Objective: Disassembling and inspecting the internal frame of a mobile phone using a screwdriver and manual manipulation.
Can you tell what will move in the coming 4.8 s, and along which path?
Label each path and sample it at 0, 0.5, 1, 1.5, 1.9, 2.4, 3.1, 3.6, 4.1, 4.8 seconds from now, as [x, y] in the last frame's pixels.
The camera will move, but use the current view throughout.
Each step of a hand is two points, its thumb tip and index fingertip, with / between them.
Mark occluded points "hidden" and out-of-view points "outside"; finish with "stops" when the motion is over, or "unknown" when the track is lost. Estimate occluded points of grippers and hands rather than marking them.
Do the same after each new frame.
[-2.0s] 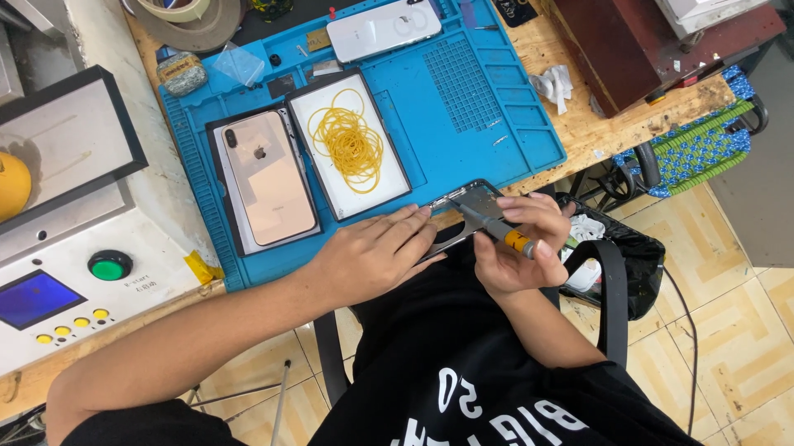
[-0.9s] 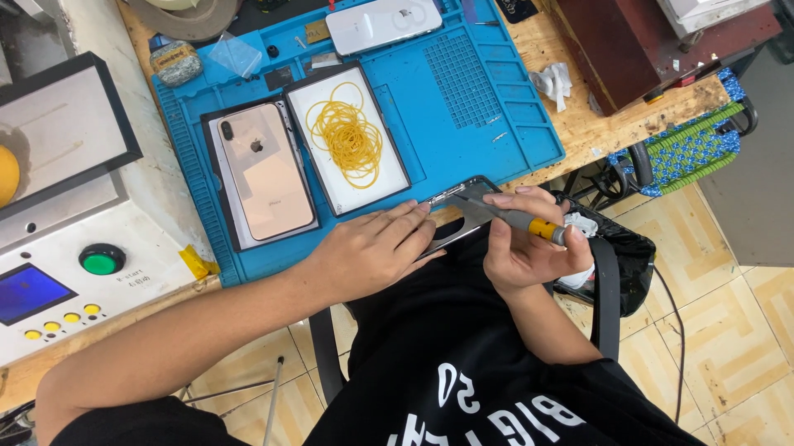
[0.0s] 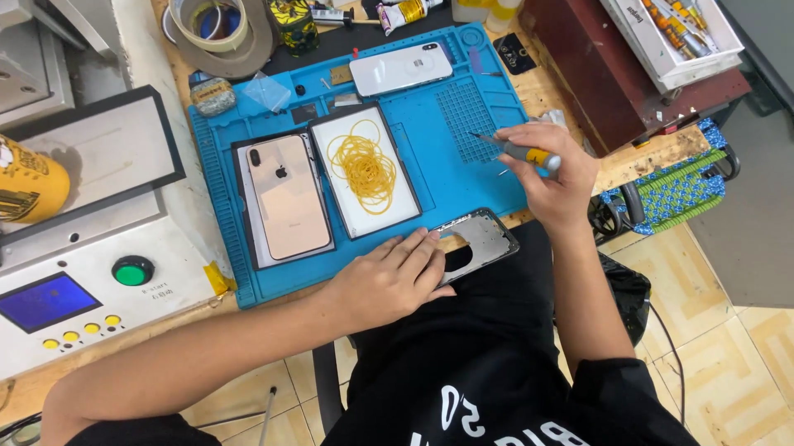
gray precision screwdriver with yellow band: [519, 151] [494, 193] [495, 201] [492, 201] [488, 193] [499, 186] [687, 194] [581, 254] [543, 240] [551, 247]
metal phone frame with round cutout: [454, 251] [455, 256] [454, 254] [454, 256] [452, 257] [454, 258] [459, 251] [459, 248] [459, 239] [462, 224]
left hand: [454, 292]/[440, 255] [450, 292]/[439, 256] [450, 292]/[438, 256] [449, 292]/[438, 256] [450, 295]/[439, 258] [447, 292]/[439, 258] [434, 262]/[440, 252] [449, 270]/[447, 251] [462, 261]/[449, 241] [452, 227]/[450, 226]
right hand: [494, 149]/[508, 138] [474, 189]/[472, 176] [476, 201]/[472, 187] [472, 216]/[467, 184] [469, 220]/[466, 183] [472, 198]/[475, 182] [700, 206]/[647, 177] [570, 261]/[643, 274] [536, 249]/[571, 248] [568, 271]/[605, 249]

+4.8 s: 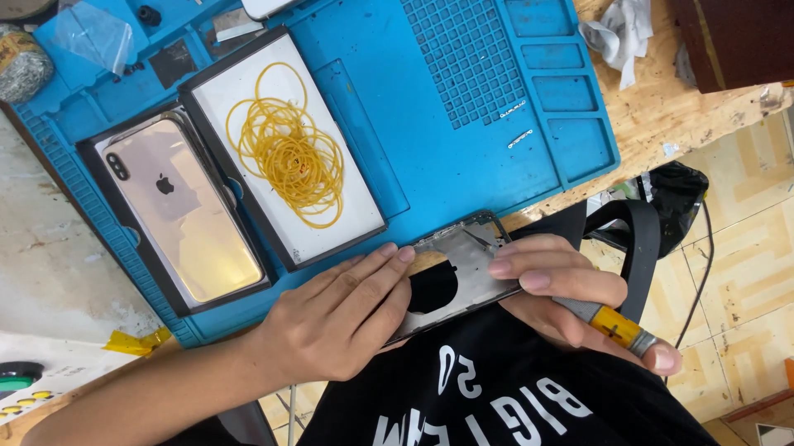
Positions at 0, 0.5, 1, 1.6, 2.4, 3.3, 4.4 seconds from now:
gray precision screwdriver with yellow band: [568, 300] [548, 307] [541, 313] [514, 357] [514, 416] [515, 427] [522, 412]
metal phone frame with round cutout: [424, 281] [421, 288] [418, 292] [413, 313] [412, 327] stops
left hand: [406, 296]/[407, 280] [405, 305]/[403, 288] [404, 311]/[398, 294] [412, 343]/[389, 322] [411, 361]/[399, 337] stops
right hand: [590, 341]/[659, 340] [550, 330]/[620, 358] [574, 365]/[528, 313] [498, 367]/[506, 345] [491, 397]/outside [495, 407]/outside [500, 398]/outside

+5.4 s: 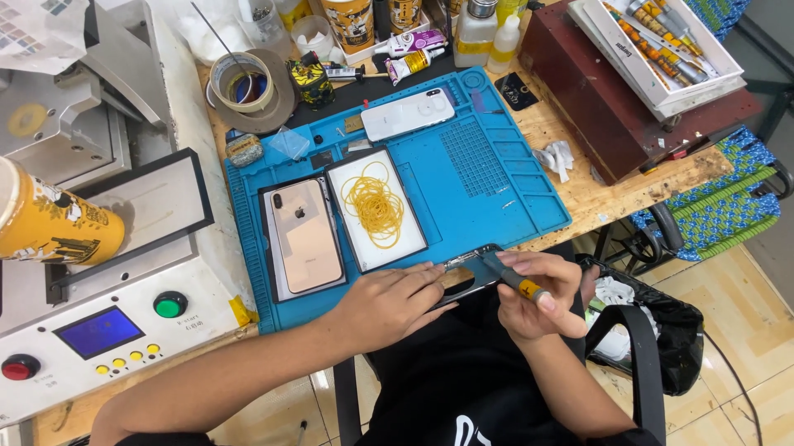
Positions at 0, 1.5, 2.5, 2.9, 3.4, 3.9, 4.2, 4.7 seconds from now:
right hand: [500, 287]/[543, 309] [511, 289]/[541, 303] [486, 296]/[519, 308] [495, 289]/[523, 298] [482, 288]/[523, 299] [486, 283]/[520, 297] [487, 281]/[518, 296] [479, 277]/[525, 296]

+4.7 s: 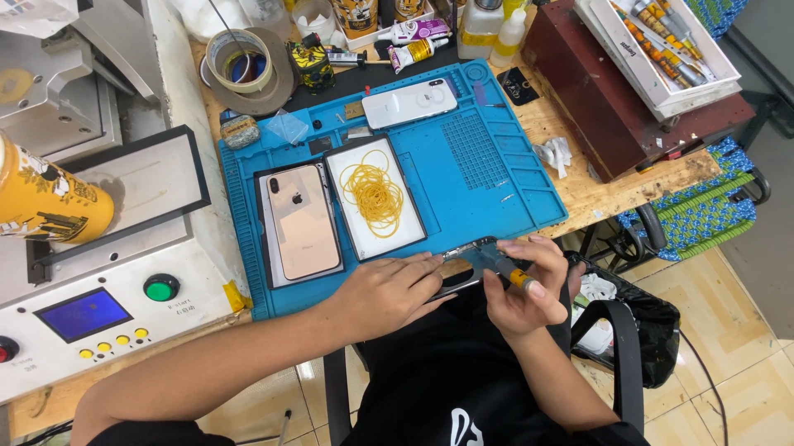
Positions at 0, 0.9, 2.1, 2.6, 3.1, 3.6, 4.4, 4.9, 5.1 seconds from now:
right hand: [481, 265]/[528, 284] [494, 272]/[528, 291] stops

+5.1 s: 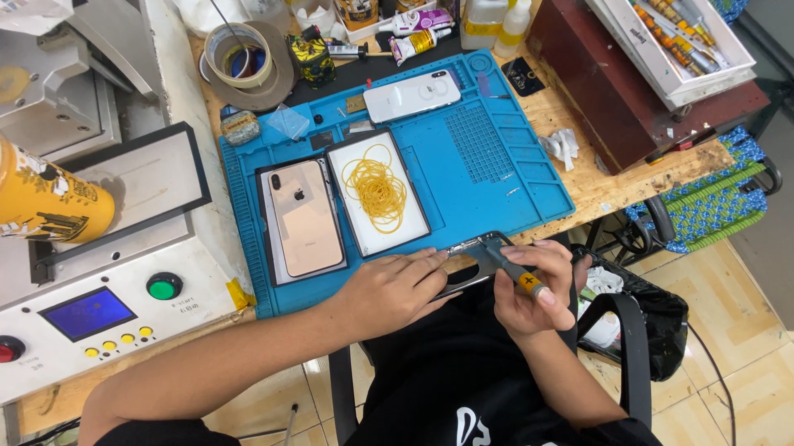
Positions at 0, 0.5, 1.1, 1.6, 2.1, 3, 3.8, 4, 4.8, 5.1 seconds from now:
gray precision screwdriver with yellow band: [511, 269] [518, 271] [527, 273] [605, 225] [583, 161] [568, 165] [568, 151] [557, 135] [522, 133] [546, 128]
right hand: [499, 267]/[538, 295] [504, 277]/[545, 305] [515, 274]/[574, 313] [611, 228]/[587, 196] [595, 151]/[561, 154] [537, 159]/[508, 164] [540, 144]/[509, 166] [528, 134]/[500, 160] [495, 137]/[481, 173] [528, 136]/[496, 163]

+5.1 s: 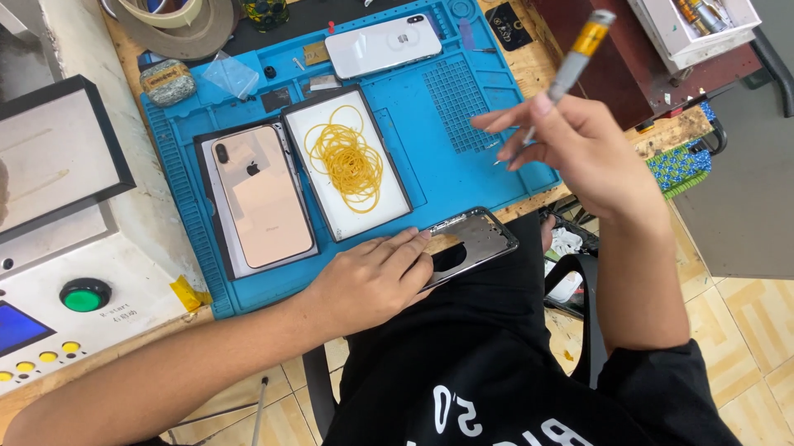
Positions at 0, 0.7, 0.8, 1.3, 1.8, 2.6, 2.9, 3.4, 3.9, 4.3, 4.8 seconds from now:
gray precision screwdriver with yellow band: [557, 88] [540, 262] [530, 261] stops
left hand: [437, 281]/[425, 257] [459, 302]/[435, 263] [457, 300]/[435, 264] [452, 294]/[433, 261] [446, 294]/[429, 262] [451, 303]/[438, 262] [456, 312]/[433, 264] [457, 307]/[432, 272] [452, 307]/[430, 271] stops
right hand: [537, 97]/[494, 129] [498, 234]/[502, 233] [487, 236]/[491, 235] [482, 233]/[486, 232] [481, 232]/[484, 231] [484, 237]/[486, 236] stops

